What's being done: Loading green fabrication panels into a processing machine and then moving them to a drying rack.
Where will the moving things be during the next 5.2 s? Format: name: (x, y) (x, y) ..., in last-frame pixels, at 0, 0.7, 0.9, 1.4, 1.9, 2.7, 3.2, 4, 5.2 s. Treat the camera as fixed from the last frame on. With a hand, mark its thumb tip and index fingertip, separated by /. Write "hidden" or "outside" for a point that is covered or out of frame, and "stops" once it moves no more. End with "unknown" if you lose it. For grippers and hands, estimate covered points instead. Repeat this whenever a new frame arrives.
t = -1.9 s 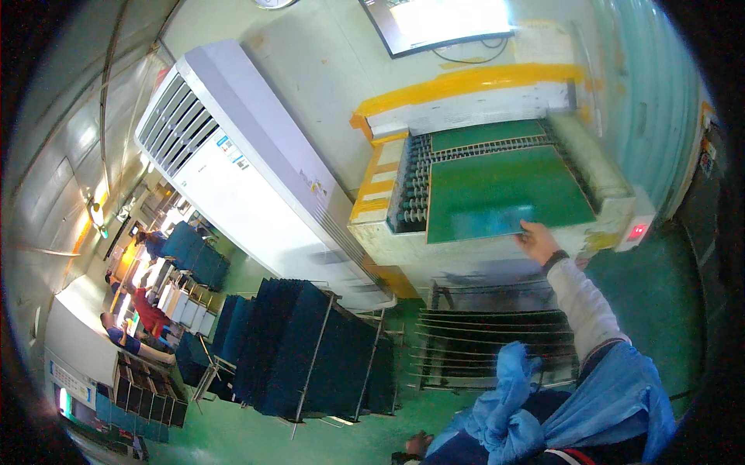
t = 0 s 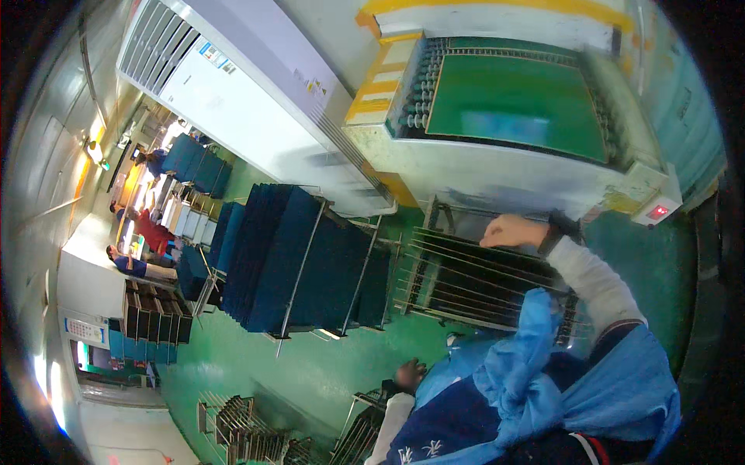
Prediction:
left hand: (422, 367)/(419, 361) (421, 361)/(422, 359) (425, 369)/(421, 362) (412, 355)/(413, 354) (405, 352)/(406, 354) (406, 355)/(407, 359) (407, 359)/(407, 362) stops
right hand: (488, 239)/(495, 239) (487, 235)/(502, 238) (487, 239)/(501, 236) (506, 234)/(506, 227) (514, 230)/(515, 222) (520, 227)/(520, 218) (511, 231)/(511, 222) stops

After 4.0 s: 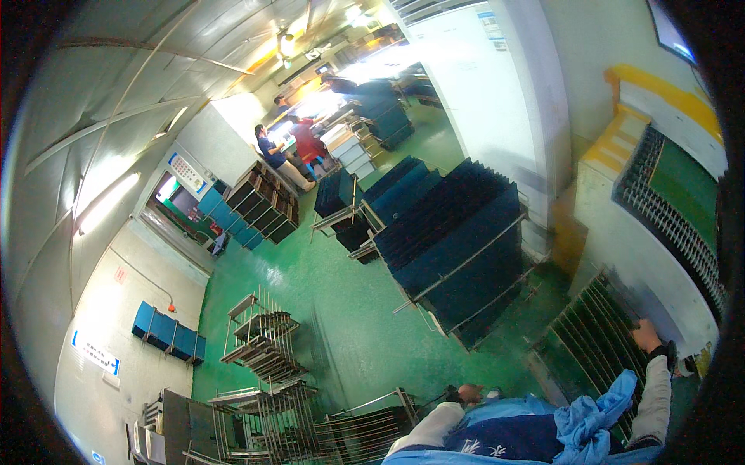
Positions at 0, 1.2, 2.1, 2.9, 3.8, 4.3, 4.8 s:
green circuit board panel: (620, 316) (620, 316) (620, 316) (618, 322) (658, 306) (677, 286) (696, 264)
right hand: (638, 333)/(641, 325) (637, 333)/(639, 326) (640, 335)/(641, 329) (638, 335)/(641, 332) (698, 312)/(707, 292) unknown

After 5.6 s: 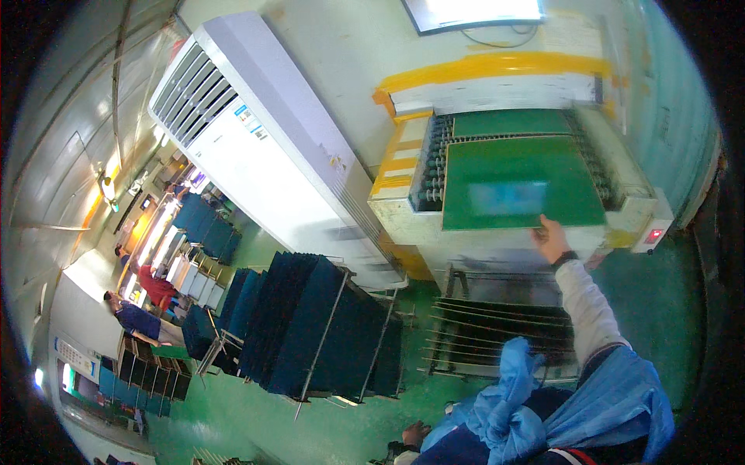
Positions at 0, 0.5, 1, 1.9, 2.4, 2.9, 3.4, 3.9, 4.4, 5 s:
green circuit board panel: (519, 181) (515, 185) (503, 189) (342, 286) stops
right hand: (545, 216)/(544, 221) (549, 213)/(546, 216) (543, 206)/(539, 213) (504, 309)/(509, 305) (511, 307)/(524, 303) (510, 303)/(520, 301) (525, 300)/(528, 296) (519, 302)/(518, 293) stops

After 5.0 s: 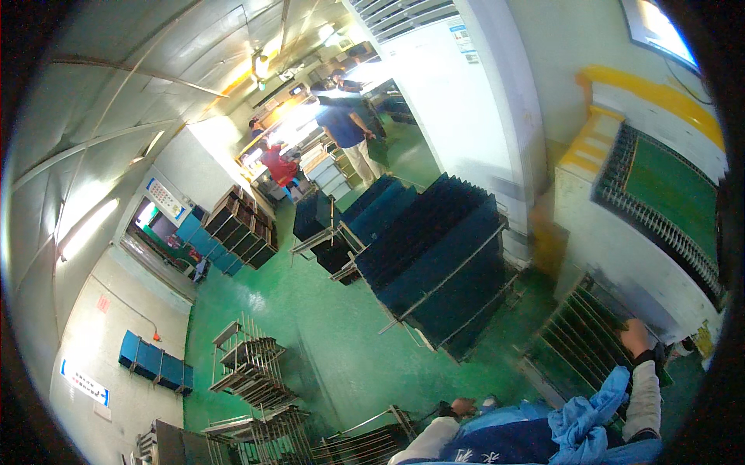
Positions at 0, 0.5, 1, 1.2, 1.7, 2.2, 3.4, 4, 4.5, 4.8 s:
right hand: (622, 334)/(629, 329) (627, 334)/(632, 326) (626, 332)/(633, 326) (627, 331)/(632, 325) (628, 332)/(632, 327) (628, 333)/(632, 325) (627, 338)/(630, 333) (626, 337)/(628, 329) (631, 335)/(637, 328) (664, 320)/(672, 303)

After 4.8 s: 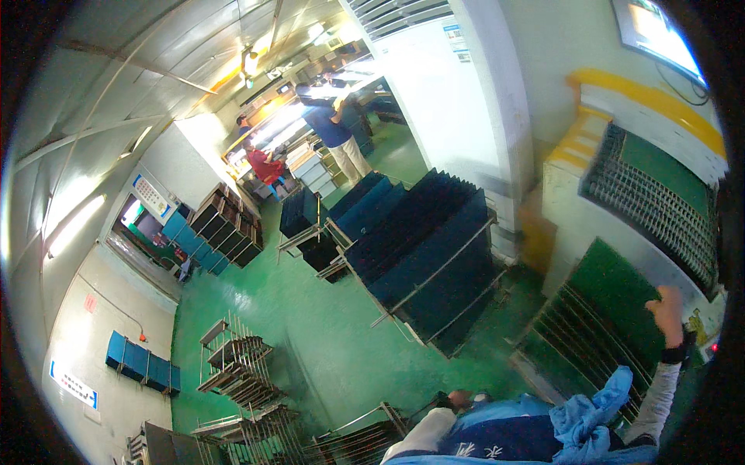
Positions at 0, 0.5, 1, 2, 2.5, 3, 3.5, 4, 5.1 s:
green circuit board panel: (617, 305) (663, 233) (671, 237) (689, 206) (682, 200) (677, 198) (675, 176) stops
right hand: (656, 308)/(663, 291) (709, 293)/(714, 273) (671, 304)/(683, 290) (675, 267)/(672, 271) (676, 265)/(671, 267) (674, 260)/(668, 263) (615, 321)/(615, 323) (611, 329)/(615, 334) (615, 333)/(619, 330)

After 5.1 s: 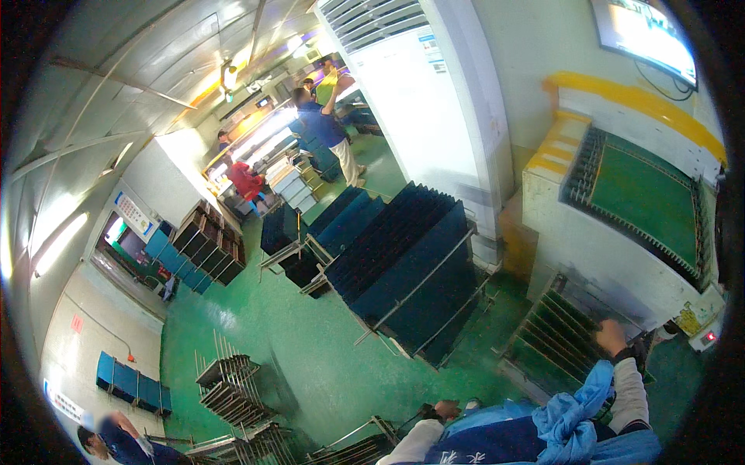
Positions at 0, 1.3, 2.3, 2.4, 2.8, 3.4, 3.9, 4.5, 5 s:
green circuit board panel: (584, 324) (584, 324) (584, 324) (584, 324) (584, 324) (584, 324) (584, 324) (615, 308) (680, 233)
right hand: (599, 333)/(603, 330) (600, 333)/(603, 325) (602, 335)/(606, 328) (602, 335)/(606, 329) (601, 333)/(605, 326) (600, 333)/(606, 326) (602, 336)/(606, 330) (649, 304)/(656, 294) (712, 274)/(708, 270)

